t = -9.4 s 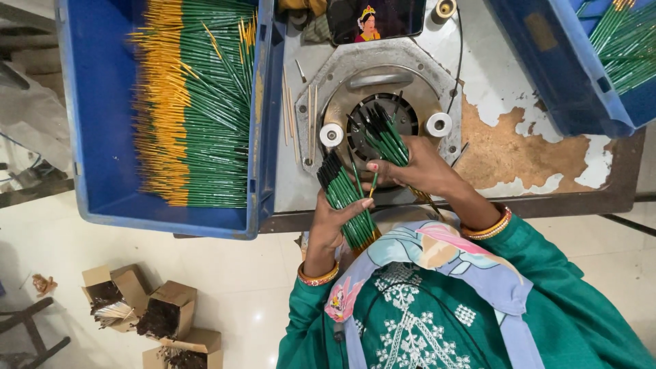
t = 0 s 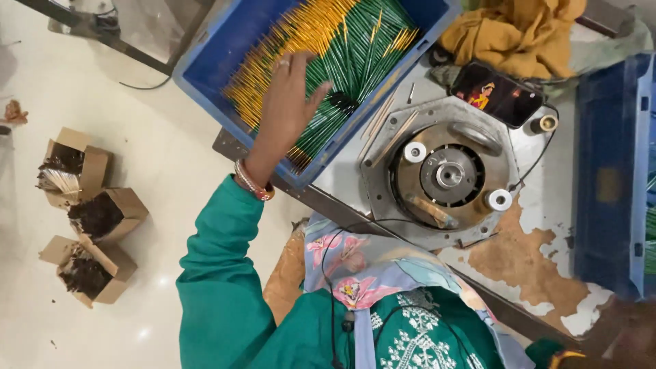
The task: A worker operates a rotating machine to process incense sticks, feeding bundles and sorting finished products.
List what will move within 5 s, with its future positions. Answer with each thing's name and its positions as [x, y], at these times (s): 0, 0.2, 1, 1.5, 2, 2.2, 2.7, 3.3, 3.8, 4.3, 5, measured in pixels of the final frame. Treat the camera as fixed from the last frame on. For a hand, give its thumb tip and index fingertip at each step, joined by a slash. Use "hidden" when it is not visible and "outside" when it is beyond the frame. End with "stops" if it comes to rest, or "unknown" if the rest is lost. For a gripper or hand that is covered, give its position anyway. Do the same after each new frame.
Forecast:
bundle of green sticks with yellow and black tips: [321, 128] [320, 112] [283, 84] [438, 189] [427, 220] [413, 204] [390, 204] [400, 201] [386, 203] [386, 209] [382, 220]
small bunch of green sticks: hidden hidden hidden hidden hidden hidden [567, 197] [534, 186] [544, 194] [496, 183] [477, 175]
left hand: [334, 100]/[314, 64] [321, 130]/[307, 82] [291, 107]/[278, 76] [438, 205]/[441, 182] [434, 221]/[437, 198] [431, 212]/[434, 195] [407, 188]/[404, 181] [424, 200]/[421, 190] [405, 184]/[403, 177] [408, 211]/[406, 197] [401, 212]/[401, 201]

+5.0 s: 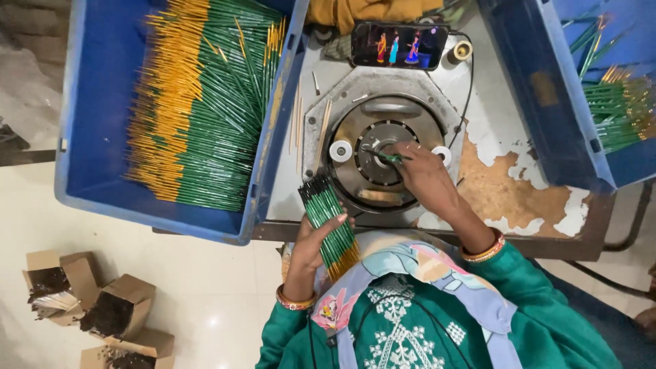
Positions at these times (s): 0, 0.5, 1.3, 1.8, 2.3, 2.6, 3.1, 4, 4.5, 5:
bundle of green sticks with yellow and black tips: [329, 225] [332, 207] [329, 203] [347, 207] [332, 206] [341, 211] [332, 203] [330, 211] [326, 205] [329, 206]
small bunch of green sticks: [393, 158] [413, 152] [400, 154] [404, 181] [386, 146] [395, 180] [391, 149] [383, 147] [426, 161] [406, 154]
left hand: [340, 215]/[339, 203] [348, 202]/[348, 197] [349, 198]/[347, 188] [367, 208]/[363, 193] [345, 204]/[342, 194] [359, 211]/[356, 196] [348, 202]/[344, 192] [340, 203]/[340, 192] [347, 204]/[344, 193] [347, 203]/[339, 188]
right hand: [396, 164]/[390, 151] [419, 169]/[415, 154] [415, 170]/[405, 150] [403, 177]/[396, 160] [396, 159]/[395, 138] [390, 180]/[382, 156] [408, 160]/[397, 139] [397, 156]/[391, 133] [402, 171]/[401, 159] [394, 157]/[390, 141]

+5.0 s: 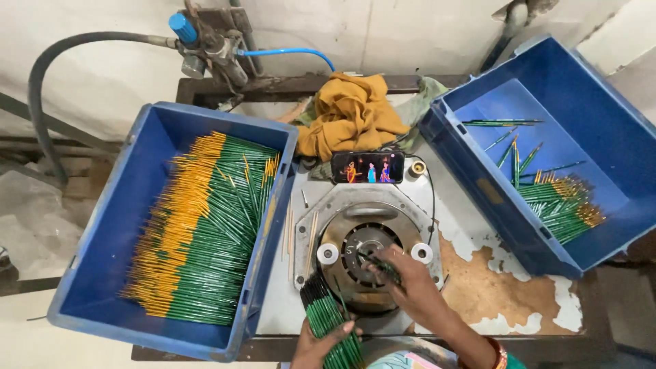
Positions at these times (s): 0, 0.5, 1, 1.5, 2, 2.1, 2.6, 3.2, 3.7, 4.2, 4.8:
small bunch of green sticks: [385, 269] [368, 263] [393, 285] [359, 265] [355, 316] [389, 289] [370, 271] [367, 267] [383, 298] [374, 269] [367, 268]
left hand: [346, 321]/[338, 307] [342, 317]/[337, 308] [347, 326]/[341, 316] [338, 318]/[334, 313] [344, 332]/[340, 320] [343, 319]/[340, 309] [338, 326]/[335, 313] [333, 321]/[332, 311] [344, 320]/[343, 311] stops
right hand: [376, 272]/[371, 260] [377, 275]/[375, 254] [378, 282]/[370, 274] [378, 275]/[368, 252] [363, 320]/[361, 306] [374, 305]/[368, 292] [372, 281]/[361, 263] [381, 276]/[372, 256] [378, 311]/[370, 297] [378, 281]/[366, 259] [379, 275]/[373, 255]

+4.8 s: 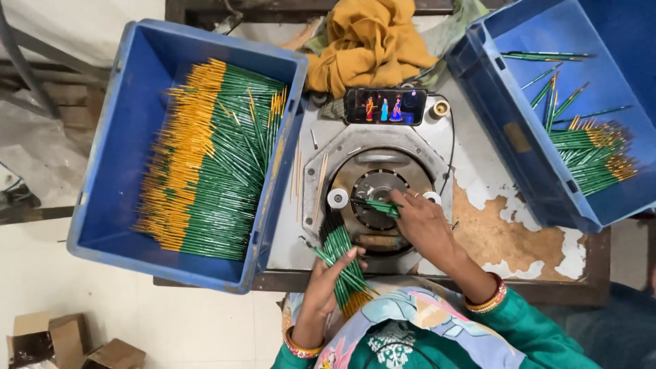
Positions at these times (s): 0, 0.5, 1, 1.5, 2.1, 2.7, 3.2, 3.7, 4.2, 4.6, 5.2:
bundle of green sticks with yellow and black tips: [342, 261] [349, 264] [340, 273] [338, 263] [344, 267] [335, 267] [336, 266] [351, 262] [342, 274] [335, 253] [337, 273]
small bunch of green sticks: [385, 209] [394, 248] [388, 211] [388, 211] [384, 255] [391, 220] [383, 214] [380, 257] [382, 217] [425, 221] [395, 227]
left hand: [353, 257]/[353, 250] [367, 260]/[365, 247] [355, 266]/[352, 254] [354, 257]/[352, 248] [361, 267]/[360, 253] [352, 262]/[349, 249] [347, 254]/[347, 247] [371, 268]/[368, 255] [353, 266]/[351, 255] [358, 256]/[357, 244] [358, 269]/[354, 258]
right hand: [397, 217]/[394, 196] [383, 260]/[381, 243] [397, 221]/[385, 202] [405, 221]/[398, 203] [388, 266]/[373, 241] [391, 229]/[379, 208] [401, 222]/[390, 197] [396, 261]/[383, 237] [396, 225]/[388, 200] [396, 241]/[395, 225] [391, 235]/[384, 208]

